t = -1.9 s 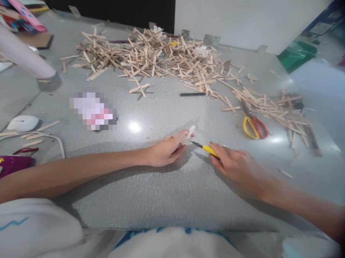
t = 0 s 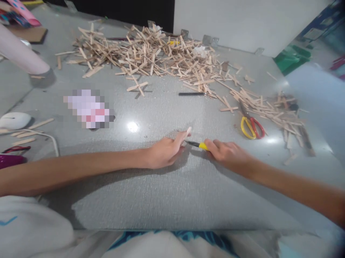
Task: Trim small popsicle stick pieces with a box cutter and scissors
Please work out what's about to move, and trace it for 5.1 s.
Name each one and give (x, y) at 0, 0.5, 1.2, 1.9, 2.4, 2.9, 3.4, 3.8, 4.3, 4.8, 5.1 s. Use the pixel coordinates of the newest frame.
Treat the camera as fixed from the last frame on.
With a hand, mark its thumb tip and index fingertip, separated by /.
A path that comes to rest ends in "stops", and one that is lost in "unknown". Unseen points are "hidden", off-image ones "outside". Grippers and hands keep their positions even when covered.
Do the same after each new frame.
left hand: (182, 148)/(191, 134) (182, 147)/(189, 134) (184, 149)/(194, 137) (189, 143)/(192, 140) (185, 142)/(192, 138) (188, 144)/(193, 138) (186, 144)/(192, 139) (186, 144)/(192, 137) (186, 145)/(193, 138) (184, 148)/(191, 141) (184, 147)/(190, 139)
right hand: (212, 150)/(207, 149) (209, 148)/(205, 148) (206, 151)/(211, 155) (202, 147)/(216, 157) (202, 146)/(215, 156) (203, 147)/(208, 153) (205, 146)/(209, 152) (205, 145)/(209, 152) (205, 146)/(209, 153) (212, 151)/(212, 156) (211, 151)/(210, 155)

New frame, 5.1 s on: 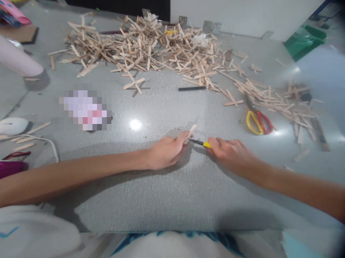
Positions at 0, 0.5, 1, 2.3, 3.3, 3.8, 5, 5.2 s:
left hand: (185, 146)/(192, 137) (186, 146)/(193, 136) (185, 146)/(192, 136) (187, 149)/(192, 145) (186, 148)/(196, 139) (187, 149)/(198, 143) (187, 149)/(198, 144) (187, 146)/(197, 140)
right hand: (215, 149)/(214, 153) (215, 151)/(212, 154) (218, 148)/(213, 153) (206, 149)/(220, 156) (207, 147)/(214, 155) (221, 144)/(223, 152) (226, 144)/(223, 151) (211, 147)/(217, 151)

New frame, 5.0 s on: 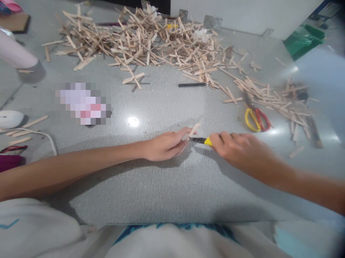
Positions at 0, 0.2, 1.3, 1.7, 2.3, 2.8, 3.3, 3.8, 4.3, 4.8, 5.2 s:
yellow box cutter: (208, 141) (209, 142) (207, 144) (204, 143) (204, 142) (204, 139) (203, 137) (204, 136) (204, 136) (211, 140) (208, 139)
small popsicle stick piece: (193, 130) (190, 129) (186, 124) (185, 123) (187, 126) (187, 127) (186, 127) (188, 129) (190, 133) (192, 129) (193, 130)
left hand: (187, 145)/(197, 140) (187, 142)/(196, 136) (188, 140)/(190, 131) (188, 139)/(188, 131) (185, 142)/(190, 132) (184, 143)/(190, 133) (185, 144)/(190, 134) (185, 144)/(191, 135) (186, 148)/(194, 137) (187, 142)/(195, 134) (187, 142)/(197, 137)
right hand: (225, 140)/(221, 147) (210, 143)/(216, 147) (201, 148)/(211, 159) (199, 147)/(208, 158) (205, 148)/(207, 151) (206, 142)/(206, 147) (202, 141)/(207, 149) (211, 134)/(211, 140) (217, 126)/(217, 134) (238, 139)/(230, 147) (230, 135)/(225, 143)

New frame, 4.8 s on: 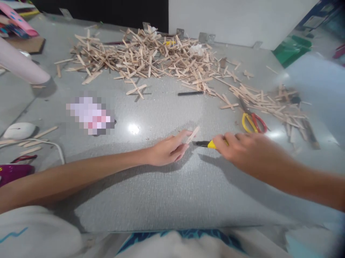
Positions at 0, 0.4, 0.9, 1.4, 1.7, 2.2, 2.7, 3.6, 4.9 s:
right hand: (236, 142)/(229, 151) (229, 139)/(224, 147) (229, 139)/(223, 146) (217, 142)/(217, 147) (212, 145)/(213, 149) (209, 143)/(212, 146) (206, 149)/(211, 151) (227, 135)/(223, 142) (224, 131)/(219, 138)

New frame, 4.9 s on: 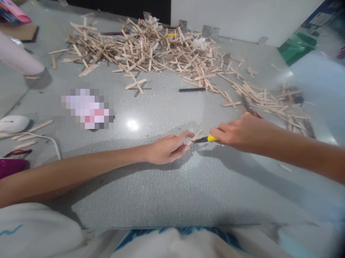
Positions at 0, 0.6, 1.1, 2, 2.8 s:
yellow box cutter: (211, 138) (205, 142) (207, 143) (211, 145) (220, 127)
small popsicle stick piece: (195, 137) (194, 137) (193, 139) (193, 137) (186, 121)
left hand: (189, 149)/(197, 143) (187, 150)/(193, 144) (187, 151)/(193, 144) (186, 150)/(193, 143) (186, 134)/(191, 128)
right hand: (226, 130)/(220, 137) (221, 135)/(219, 142) unknown

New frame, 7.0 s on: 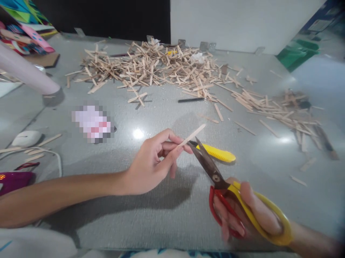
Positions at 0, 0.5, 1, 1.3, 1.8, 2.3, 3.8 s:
small popsicle stick piece: (190, 137) (193, 139) (194, 140) (194, 141) (196, 140) (195, 141) (192, 146)
left hand: (186, 146)/(181, 150) (186, 148)/(183, 151) (187, 149)/(185, 154) (186, 150)/(186, 155) (188, 143)/(183, 148) (189, 144)/(192, 148) (186, 156)/(187, 162)
right hand: (246, 180)/(223, 224) (230, 180)/(222, 217) (225, 181)/(230, 207) (222, 184)/(227, 205) (231, 177)/(244, 214) (233, 176)/(231, 211) (222, 168)/(236, 216)

